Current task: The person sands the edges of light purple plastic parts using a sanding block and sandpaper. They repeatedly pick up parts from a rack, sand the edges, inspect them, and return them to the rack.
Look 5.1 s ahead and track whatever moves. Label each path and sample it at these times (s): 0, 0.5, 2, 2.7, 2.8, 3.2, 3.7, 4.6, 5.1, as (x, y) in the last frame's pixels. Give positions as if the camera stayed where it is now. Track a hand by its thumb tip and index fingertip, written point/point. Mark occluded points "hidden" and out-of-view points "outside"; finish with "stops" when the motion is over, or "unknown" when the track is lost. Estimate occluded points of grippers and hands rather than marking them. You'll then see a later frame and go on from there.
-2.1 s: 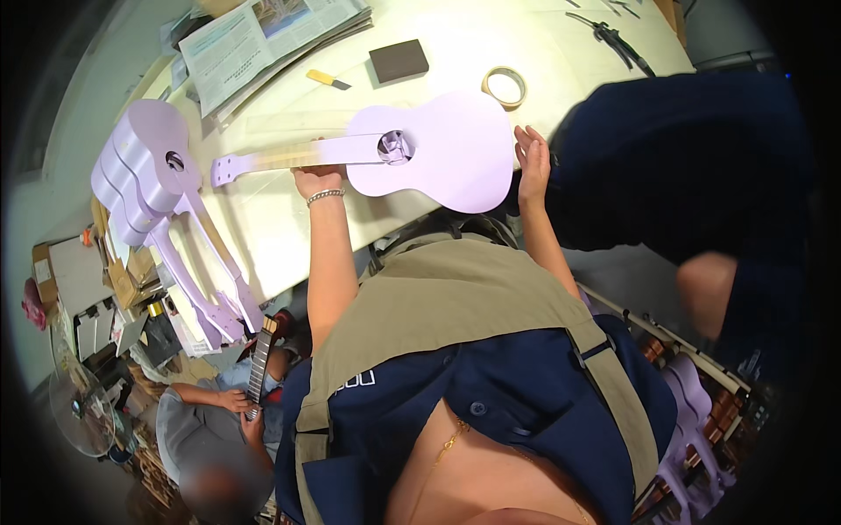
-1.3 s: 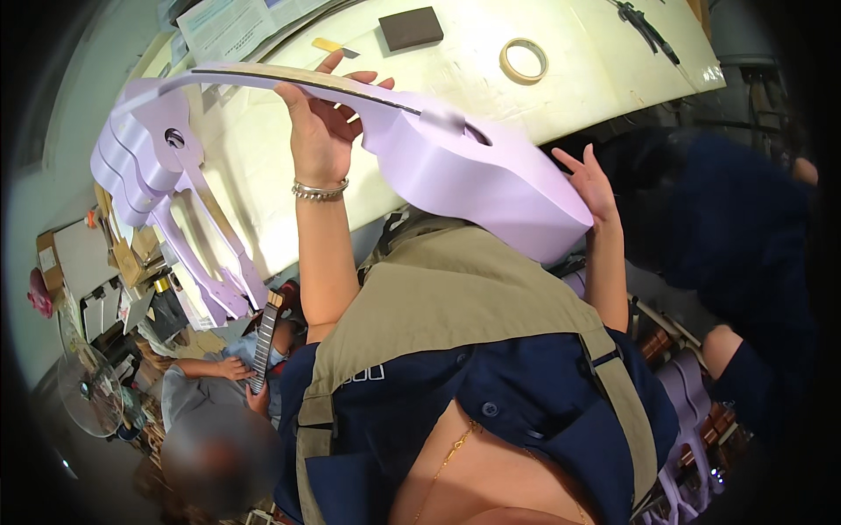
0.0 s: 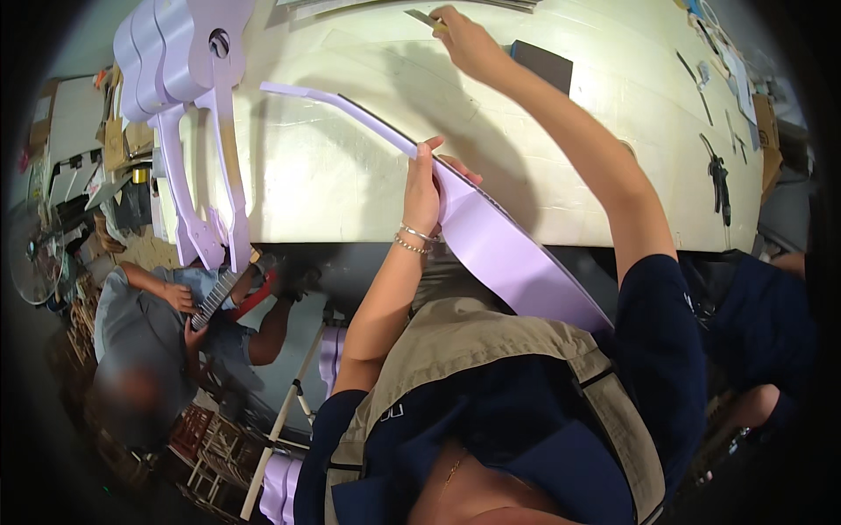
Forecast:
blade with yellow taped handle: (427, 20) (499, 95) hidden hidden hidden hidden hidden hidden hidden
clear plastic strip: (401, 66) (497, 133) (470, 173) (471, 172) (470, 172) (471, 171) (474, 175) stops
left hand: (418, 143)/(445, 142) (431, 135)/(442, 136) (441, 134)/(450, 150) (443, 135)/(449, 151) stops
right hand: (432, 35)/(434, 18) (480, 122)/(486, 119) (508, 177)/(498, 171) (513, 181)/(505, 174) (506, 175)/(501, 169) (509, 178)/(506, 172) (515, 183)/(511, 177) stops

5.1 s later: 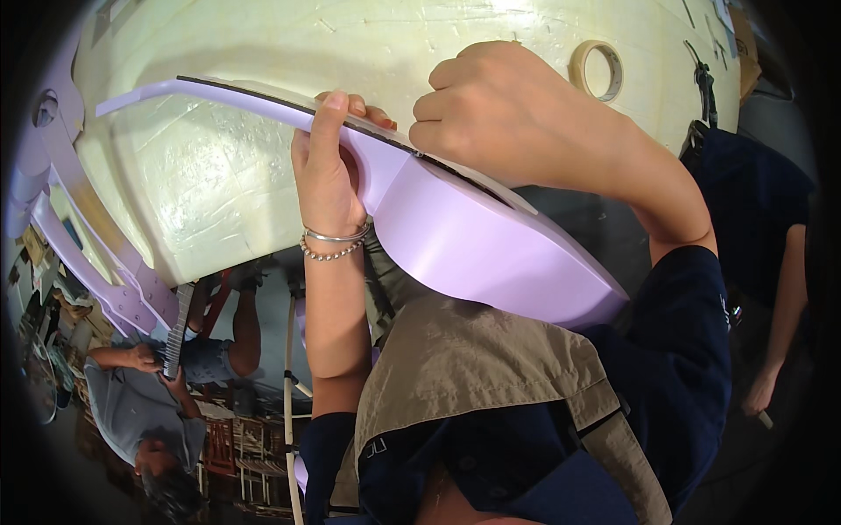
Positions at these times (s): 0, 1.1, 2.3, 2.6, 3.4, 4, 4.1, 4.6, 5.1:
light purple ukulele: (413, 197) (413, 195) (421, 189) (420, 181) (425, 153) (434, 168) (434, 167) (437, 172) (435, 175)
blade with yellow taped handle: hidden hidden (483, 121) (500, 23) outside (179, 14) (179, 13) (183, 14) (208, 12)
clear plastic strip: (397, 136) (398, 136) (423, 135) (419, 104) (408, 30) stops
left hand: (332, 91)/(348, 109) (334, 90)/(349, 108) (302, 94)/(355, 88) (320, 88)/(357, 78) (400, 87)/(335, 58) (432, 126)/(332, 62) stops
right hand: (460, 133)/(467, 127) (461, 132)/(469, 127) (457, 157)/(456, 139) (468, 41)/(472, 5) outside (176, 48)/(168, 48) (176, 49)/(168, 49) (180, 51)/(172, 50) (172, 58)/(162, 57)

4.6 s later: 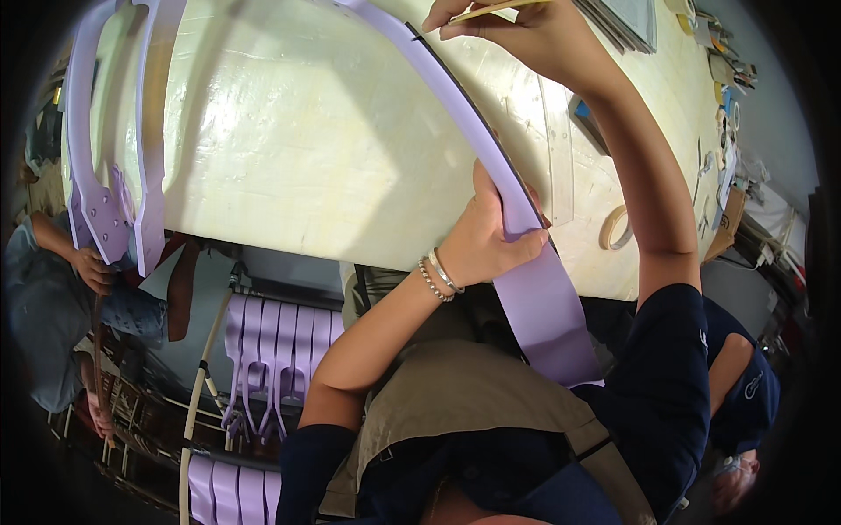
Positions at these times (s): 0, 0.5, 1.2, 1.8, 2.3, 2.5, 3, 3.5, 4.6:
light purple ukulele: (528, 265) (527, 267) (526, 258) (525, 251) stops
blade with yellow taped handle: (484, 10) (506, 39) (535, 82) (567, 134) (575, 146) (597, 199) (603, 211) (609, 228) hidden
dark sanding block with blue side: (587, 123) (587, 123) (587, 123) (587, 123) (587, 123) (587, 123) (587, 123) (587, 123) (574, 216)
left hand: (543, 233)/(488, 133) (541, 233)/(489, 132) (544, 230)/(484, 131) (523, 207)/(499, 135) (486, 167)/(507, 141) (489, 166)/(500, 131) (488, 163)/(496, 126) (490, 162)/(496, 126) (516, 164)/(494, 128)
right hand: (443, 31)/(436, 20) (438, 29)/(431, 17) (493, 101)/(488, 88) (535, 151)/(527, 135) (548, 173)/(544, 161) (568, 197)/(561, 181) (573, 215)/(568, 197) (578, 222)/(577, 215) (596, 233)/(581, 180)

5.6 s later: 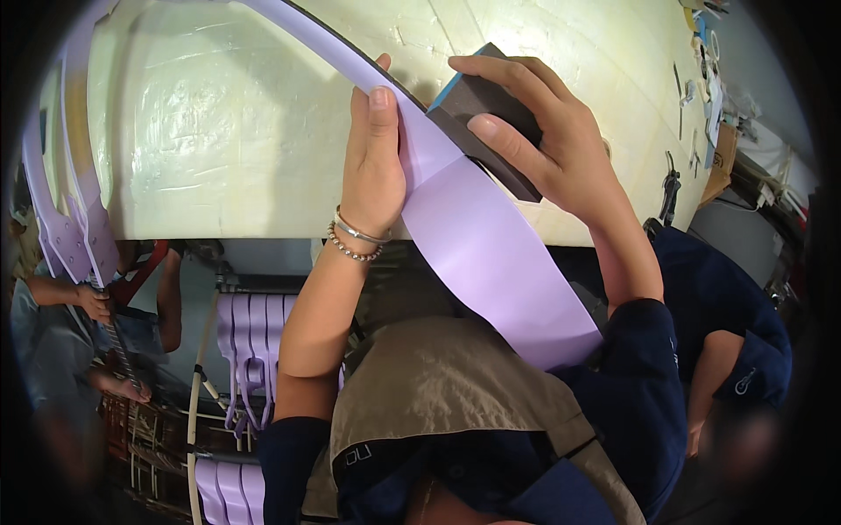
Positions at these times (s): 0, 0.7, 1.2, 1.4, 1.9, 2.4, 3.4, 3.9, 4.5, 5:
light purple ukulele: (447, 194) (452, 188) (455, 190) (452, 194) (457, 188) (639, 177) (305, 58) (282, 77) (288, 75) (302, 77)
blade with yellow taped handle: hidden outside outside outside outside hidden hidden outside (502, 44) (496, 131)
dark sanding block with blue side: (486, 121) (361, 17) outside (392, 39) outside outside (566, 45) stops
clear plastic strip: (482, 103) (482, 103) (482, 103) (482, 103) (482, 103) (482, 103) (482, 103) (482, 103) (482, 103) (444, 131)
left hand: (375, 87)/(387, 64) (384, 93)/(409, 77) (389, 95)/(403, 70) (386, 96)/(398, 67) (412, 98)/(399, 69) unknown
right hand: (481, 134)/(472, 78) outside outside (358, 14)/outside outside (694, 210)/(714, 196) (485, 183)/(489, 157) outside (465, 94)/(491, 60) (450, 142)/(437, 125)

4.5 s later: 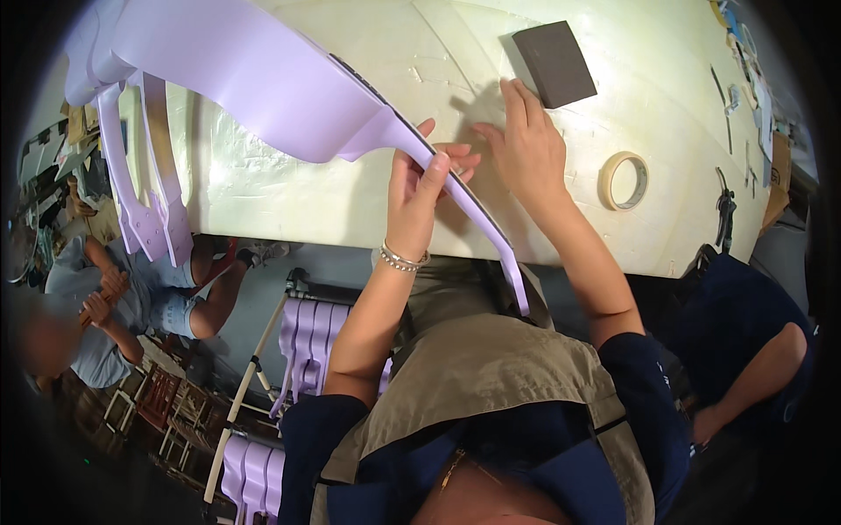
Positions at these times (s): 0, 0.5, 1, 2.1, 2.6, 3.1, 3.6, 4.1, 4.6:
light purple ukulele: (328, 112) (335, 114) (342, 110) (367, 111) (371, 108) stops
blade with yellow taped handle: (501, 69) (503, 151) (461, 88) hidden hidden hidden hidden hidden hidden
clear plastic strip: (476, 79) (444, 151) (457, 175) (470, 170) (471, 170) (470, 171) (467, 172) stops
left hand: (437, 154)/(431, 123) (385, 135)/(426, 109) (433, 116)/(434, 127) (448, 121)/(441, 123) stops
right hand: (489, 119)/(506, 84) (467, 163)/(460, 149) (479, 97)/(456, 88) (429, 102)/(428, 95) (437, 97)/(432, 95) (434, 91)/(431, 90) (438, 97)/(436, 94) (439, 92)/(429, 94) (434, 90)/(423, 89)

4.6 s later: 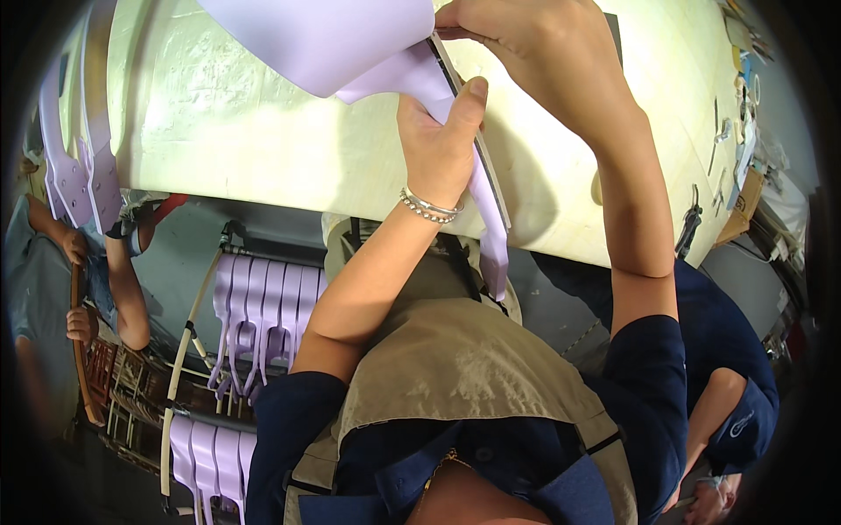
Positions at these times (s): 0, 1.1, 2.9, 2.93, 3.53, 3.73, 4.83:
blade with yellow taped handle: hidden hidden (595, 116) (598, 115) (561, 72) (550, 60) (549, 121)
clear plastic strip: (480, 142) (481, 143) (492, 104) stops
left hand: (481, 83)/(459, 77) (479, 84)/(455, 77) (481, 175)/(464, 131) (483, 187)/(467, 141) (503, 236)/(480, 166) stops
right hand: (482, 39)/(469, 33) (475, 42)/(464, 37) (614, 95)/(584, 51) (612, 92)/(580, 46) (526, 81)/(512, 70) (491, 63)/(490, 45) (501, 115)/(498, 99)

